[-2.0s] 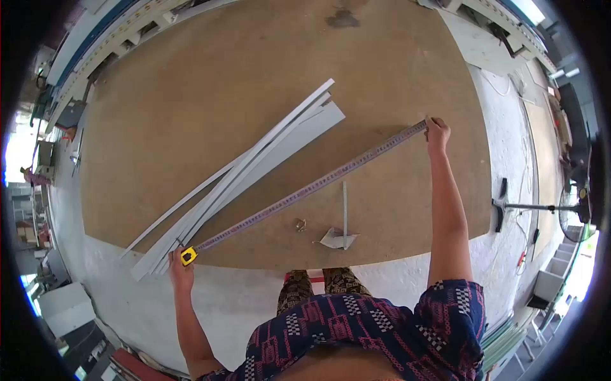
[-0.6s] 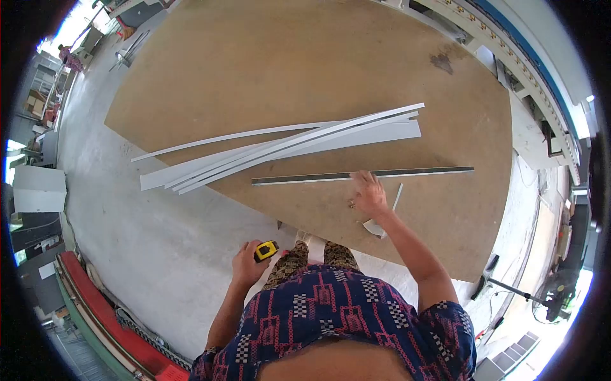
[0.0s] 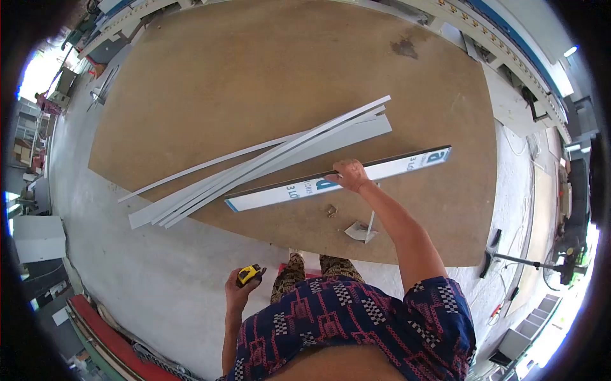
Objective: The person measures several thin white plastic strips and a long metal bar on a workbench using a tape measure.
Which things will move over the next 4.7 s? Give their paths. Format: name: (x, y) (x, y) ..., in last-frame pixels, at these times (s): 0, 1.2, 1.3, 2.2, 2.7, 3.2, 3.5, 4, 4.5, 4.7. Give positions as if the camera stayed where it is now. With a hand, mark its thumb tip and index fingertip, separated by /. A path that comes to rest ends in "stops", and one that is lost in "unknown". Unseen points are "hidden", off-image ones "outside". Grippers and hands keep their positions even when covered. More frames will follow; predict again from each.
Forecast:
yellow and black tape measure: (249, 275) (248, 223) (248, 220) (253, 201) (261, 226) (296, 231) (300, 251) (290, 264) (298, 262) (303, 255)
long metal bar with white and blue printed film: (344, 179) (338, 198) (338, 197) (361, 177) (354, 178) stops
left hand: (256, 282)/(249, 272) (246, 217)/(247, 217) (243, 213)/(245, 214) (244, 192)/(253, 195) (268, 232)/(260, 215) (301, 243)/(295, 220) (301, 259)/(302, 243) (293, 276)/(291, 259) (303, 272)/(299, 255) (303, 259)/(300, 244)
right hand: (328, 179)/(337, 171) (329, 198)/(334, 191) (335, 203)/(332, 187) (368, 180)/(361, 175) (364, 185)/(356, 158) (318, 225)/(314, 222) (314, 246)/(312, 246) (304, 258)/(308, 259) (326, 251)/(328, 254) (388, 230)/(389, 232)

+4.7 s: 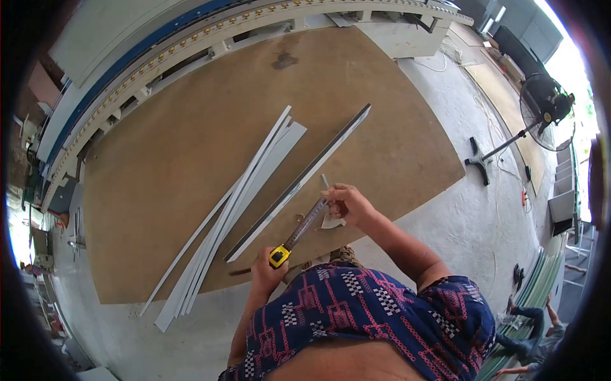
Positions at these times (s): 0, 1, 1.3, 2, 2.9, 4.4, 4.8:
yellow and black tape measure: (279, 256) (285, 212) (287, 210) (282, 210) (202, 273) (218, 260) (219, 262)
left hand: (287, 262)/(276, 252) (288, 225)/(277, 213) (291, 224)/(280, 213) (288, 219)/(276, 208) (207, 289)/(198, 278) (220, 271)/(214, 258) (221, 271)/(214, 259)
right hand: (324, 196)/(328, 197) (374, 102)/(375, 104) (369, 104)/(371, 104) stops

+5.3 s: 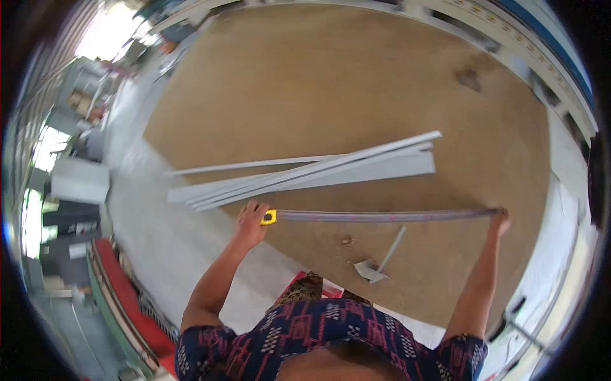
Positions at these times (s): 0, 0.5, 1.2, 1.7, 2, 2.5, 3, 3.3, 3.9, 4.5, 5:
yellow and black tape measure: (268, 217) (358, 228) (346, 250) (235, 258) (202, 249) (240, 237) (311, 245) (319, 240) (290, 250) (254, 266) (287, 231)
long metal bar with white and blue printed film: (387, 216) (387, 216) (387, 216) (387, 216) (387, 216) (387, 216) (387, 216) (387, 216) (386, 212) (383, 212) outside
left hand: (263, 223)/(267, 207) (355, 237)/(360, 219) (341, 261)/(344, 240) (237, 265)/(229, 253) (206, 254)/(197, 245) (245, 245)/(237, 233) (309, 256)/(311, 236) (315, 251)/(320, 232) (292, 264)/(292, 243) (257, 275)/(251, 260) (286, 244)/(288, 224)
right hand: (502, 209)/(504, 206) (510, 206)/(508, 207) (363, 243)/(361, 246) (317, 260)/(316, 269) (305, 239)/(305, 247) (333, 257)/(338, 258) (386, 281)/(386, 281) (381, 286)/(382, 286) (371, 242)/(380, 223) (362, 223)/(370, 198) unknown

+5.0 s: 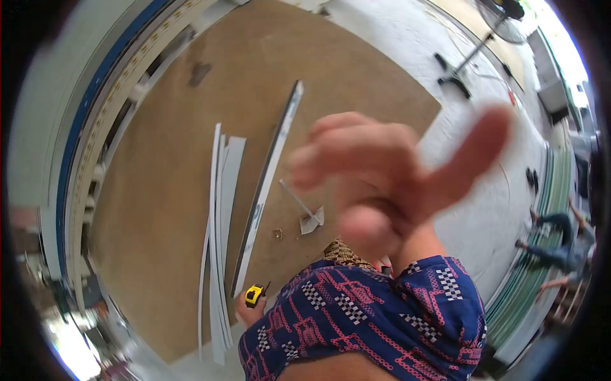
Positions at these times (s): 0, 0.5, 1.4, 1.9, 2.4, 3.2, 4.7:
yellow and black tape measure: (254, 295) (245, 284) (267, 331) (268, 333) (272, 345) hidden (258, 316)
long metal bar with white and blue printed film: (264, 187) (264, 187) (288, 188) (288, 188) (284, 142) (273, 96) (261, 116)
left hand: (265, 300)/(249, 292) (254, 290)/(239, 280) (276, 331)/(265, 330) (275, 333)/(264, 334) (278, 335)/(269, 338) (296, 363)/(295, 368) (266, 318)/(258, 314)
right hand: (329, 269)/(443, 104) (306, 218)/(360, 125) (268, 207)/(281, 217) (274, 215)/(279, 217) (282, 148)/(282, 148) (267, 105)/(269, 107) (376, 304)/(372, 295)

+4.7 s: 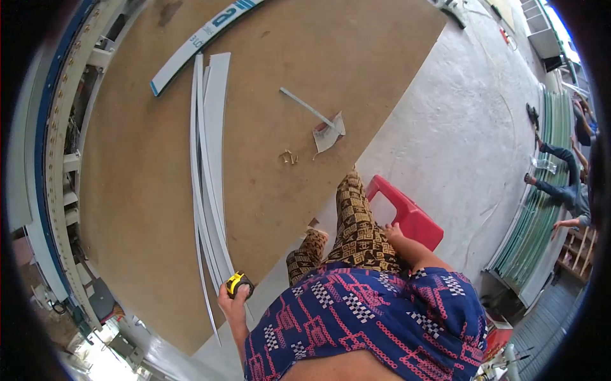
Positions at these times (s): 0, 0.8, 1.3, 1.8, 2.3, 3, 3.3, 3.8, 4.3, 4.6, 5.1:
yellow and black tape measure: (238, 285) (241, 288) (230, 287) (254, 292) (265, 323) (282, 326) (267, 333) (276, 319) (285, 317) (285, 324) (283, 320)
thin white plastic strip: (204, 190) (204, 190) (204, 190) (204, 190) (204, 190) (202, 203) (200, 204) (267, 82) (231, 133) (218, 132) (224, 141)
red plastic stool: (406, 213) (367, 215) (304, 270) stops
left hand: (247, 287)/(238, 281) (250, 293)/(237, 282) (238, 290)/(226, 279) (254, 294)/(250, 286) (264, 327)/(263, 321) (282, 333)/(280, 326) (269, 340)/(265, 333) (277, 324)/(270, 315) (288, 320)/(275, 312) (289, 327)/(277, 321) (286, 323)/(274, 317)
right hand: (386, 243)/(381, 232) (367, 230)/(370, 225) (369, 186)/(373, 180) (420, 89)/(417, 101) (215, 230)/(200, 228) (208, 246)/(199, 248) (216, 257)/(204, 264) (288, 124)/(284, 113) (240, 169)/(236, 163) (225, 159)/(218, 153) (227, 168)/(215, 161)

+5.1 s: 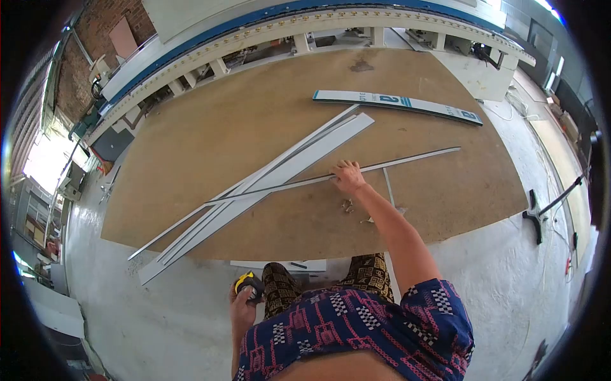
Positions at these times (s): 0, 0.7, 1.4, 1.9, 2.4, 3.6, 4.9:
yellow and black tape measure: (248, 287) (275, 251) (296, 268) (266, 237) (228, 213) (211, 214) (201, 199)
left hand: (248, 290)/(245, 279) (287, 261)/(274, 244) (302, 279)/(293, 259) (267, 247)/(261, 228) (218, 227)/(215, 212) (209, 223)/(206, 210) (196, 214)/(194, 202)
right hand: (335, 181)/(333, 171) (293, 239)/(291, 234) (308, 263)/(315, 263) (408, 193)/(411, 189) (467, 157)/(468, 154) (459, 149)/(459, 148) (460, 150)/(459, 147)

